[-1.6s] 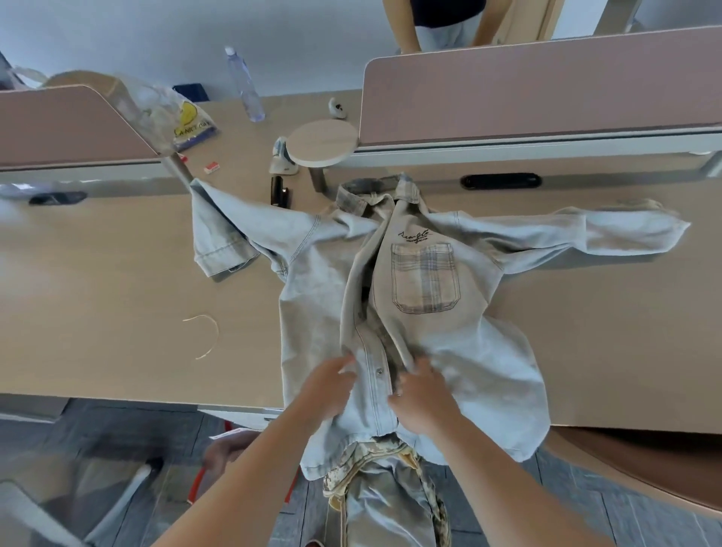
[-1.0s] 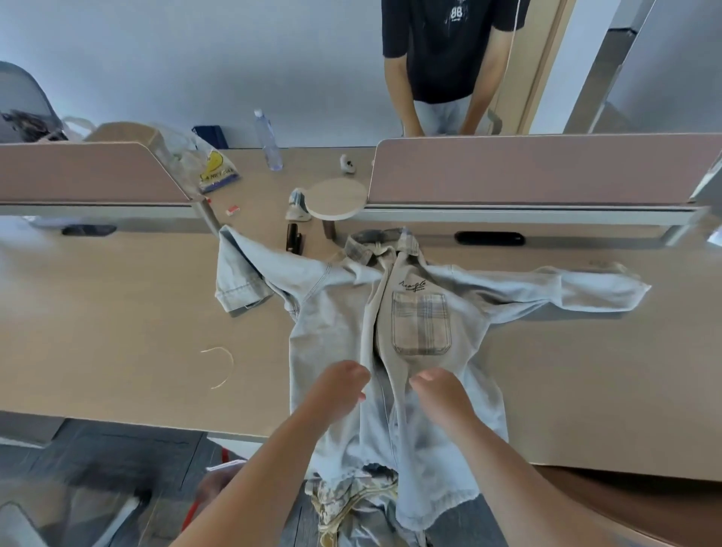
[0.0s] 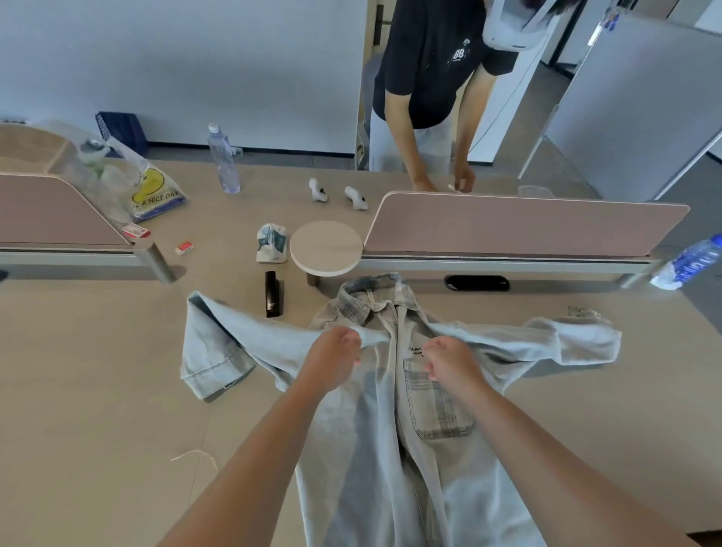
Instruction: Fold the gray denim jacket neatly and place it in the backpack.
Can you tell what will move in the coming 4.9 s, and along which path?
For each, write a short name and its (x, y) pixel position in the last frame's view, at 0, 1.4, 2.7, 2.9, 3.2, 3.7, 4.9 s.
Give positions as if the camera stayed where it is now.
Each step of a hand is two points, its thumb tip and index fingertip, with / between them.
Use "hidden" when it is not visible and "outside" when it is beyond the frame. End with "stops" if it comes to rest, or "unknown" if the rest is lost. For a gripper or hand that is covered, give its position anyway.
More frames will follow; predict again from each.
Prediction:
light gray denim jacket: (400, 417) (386, 391) (387, 390) (389, 391) (388, 395) (390, 403) (411, 433)
left hand: (351, 337)/(360, 343) (312, 308)/(313, 310) (358, 358)/(365, 355) (360, 363)/(370, 363) (360, 376)/(369, 381) (361, 386)/(371, 391) (408, 522)/(411, 513)
right hand: (429, 350)/(427, 359) (406, 304)/(410, 291) (394, 328)/(395, 337) (398, 337)/(397, 345) (393, 357)/(380, 365) (397, 364)/(397, 367) (436, 535)/(422, 532)

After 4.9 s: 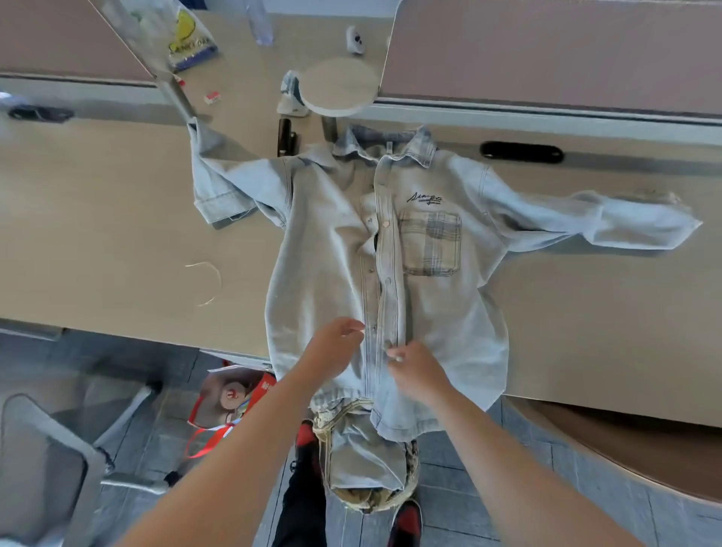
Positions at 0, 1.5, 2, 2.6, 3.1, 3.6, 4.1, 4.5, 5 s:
light gray denim jacket: (384, 271) (383, 289) (381, 294) (362, 292) (347, 300) (355, 301) (358, 304) (359, 307) (346, 312)
left hand: (358, 335)/(365, 331) (345, 349)/(355, 341) (321, 371)/(319, 351) (274, 381)/(290, 376) (252, 379)/(272, 363) (272, 364)/(281, 347) (299, 378)/(310, 371) (291, 366)/(302, 360) (276, 356)/(286, 350)
right hand: (390, 358)/(380, 356) (497, 395)/(512, 389) (394, 392)/(404, 367) (300, 388)/(305, 365) (294, 380)/(287, 367) (298, 368)/(288, 372) (328, 351)/(326, 342) (331, 353)/(323, 348) (315, 348)/(305, 345)

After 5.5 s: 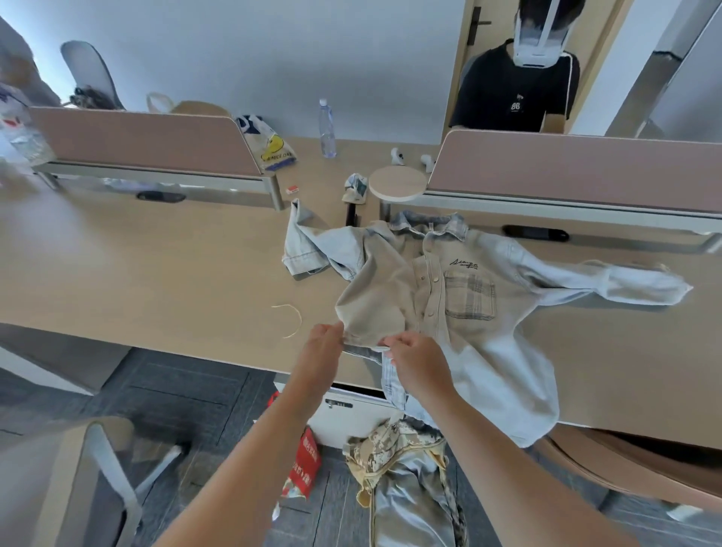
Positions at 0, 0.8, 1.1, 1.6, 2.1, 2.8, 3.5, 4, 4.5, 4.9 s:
light gray denim jacket: (440, 316) (414, 317) (418, 318) (422, 318) (421, 316) (434, 297) (479, 261) (494, 258) (500, 255) (527, 245)
left hand: (336, 331)/(339, 336) (352, 373)/(357, 375) (365, 376)/(377, 371) (363, 379)/(377, 375) (367, 371)/(385, 365) (448, 325)/(461, 330) (581, 243)/(584, 245) (610, 275)/(605, 266) (595, 250)/(599, 253) (614, 210)/(620, 215)
right hand: (396, 343)/(378, 345) (387, 379)/(395, 391) (383, 382)/(384, 381) (396, 378)/(387, 373) (406, 363)/(389, 359) (498, 322)/(492, 331) (631, 263)/(622, 265) (665, 275)/(670, 264) (670, 265)/(668, 267) (712, 242)/(714, 246)

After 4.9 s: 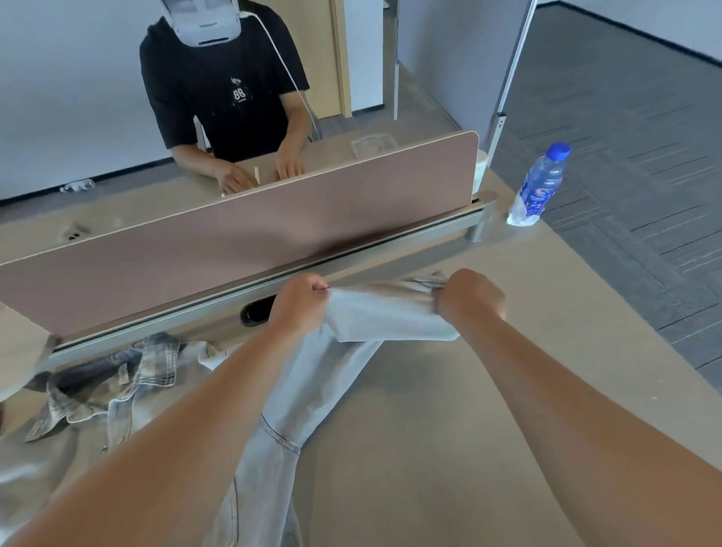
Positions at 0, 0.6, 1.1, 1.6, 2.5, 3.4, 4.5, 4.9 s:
light gray denim jacket: (180, 462) outside outside outside outside (154, 539) stops
left hand: (320, 295)/(330, 298) (119, 415)/(137, 425) outside outside outside outside outside outside
right hand: (449, 290)/(453, 295) (335, 480)/(350, 504) outside outside outside outside outside outside

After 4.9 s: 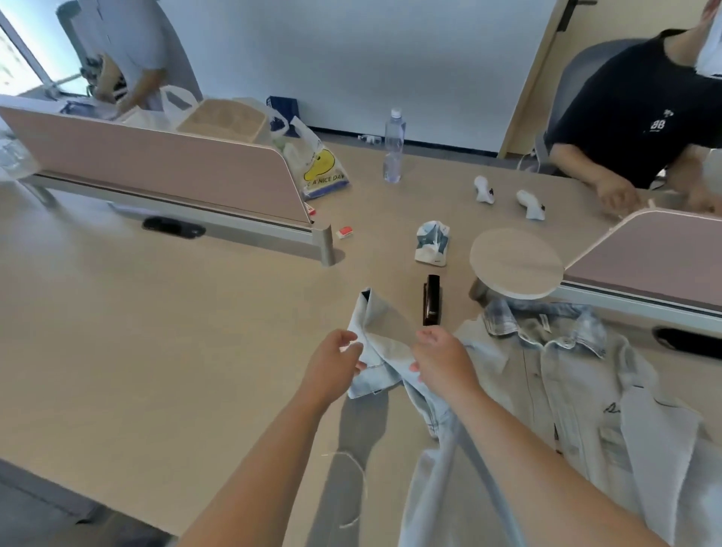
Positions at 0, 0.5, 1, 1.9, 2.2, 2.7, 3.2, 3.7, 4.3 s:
light gray denim jacket: (553, 451) (556, 460) (562, 476) (637, 546) outside outside (575, 515) (573, 503) (566, 510)
left hand: (355, 344)/(357, 337) (352, 344)/(354, 336) (360, 300)/(357, 321) outside outside outside (451, 436)/(455, 420) (425, 370)/(428, 379) (463, 432)/(462, 416)
right hand: (415, 348)/(414, 330) (390, 346)/(392, 332) (470, 322)/(466, 319) outside/(558, 546) outside outside (536, 449)/(525, 440) (539, 394)/(527, 399) (547, 482)/(538, 463)

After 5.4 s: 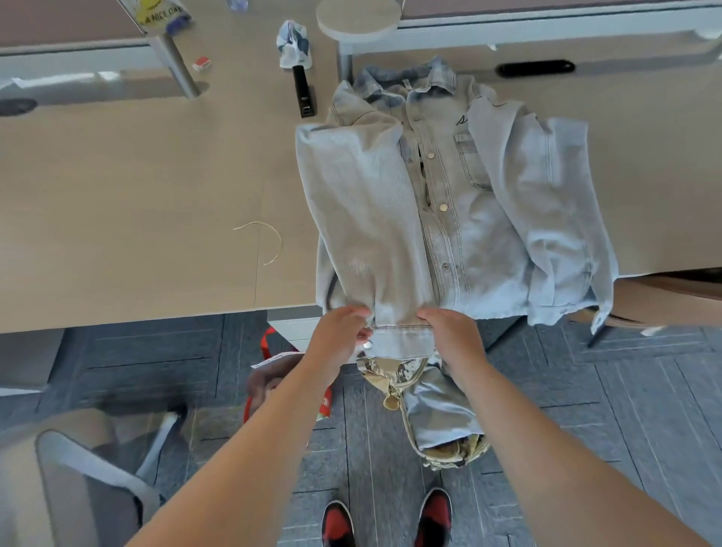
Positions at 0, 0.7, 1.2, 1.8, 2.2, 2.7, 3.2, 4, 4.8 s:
light gray denim jacket: (446, 209) (436, 209) (428, 212) (428, 212) (428, 212) (428, 212) (433, 211) (446, 186) (381, 209)
left hand: (355, 328)/(368, 315) (358, 304)/(362, 294) (507, 147)/(525, 153) (499, 87)/(509, 103) (548, 80)/(558, 88) (550, 133)/(531, 131) (547, 152)/(520, 149) (569, 119)/(548, 123) (313, 170)/(312, 160)
right hand: (428, 310)/(416, 312) (414, 314)/(411, 306) (659, 153)/(638, 154) (631, 56)/(620, 52) (644, 56)/(636, 63) (570, 110)/(562, 117) (546, 140)/(549, 141) (535, 55)/(527, 57) (333, 95)/(325, 93)

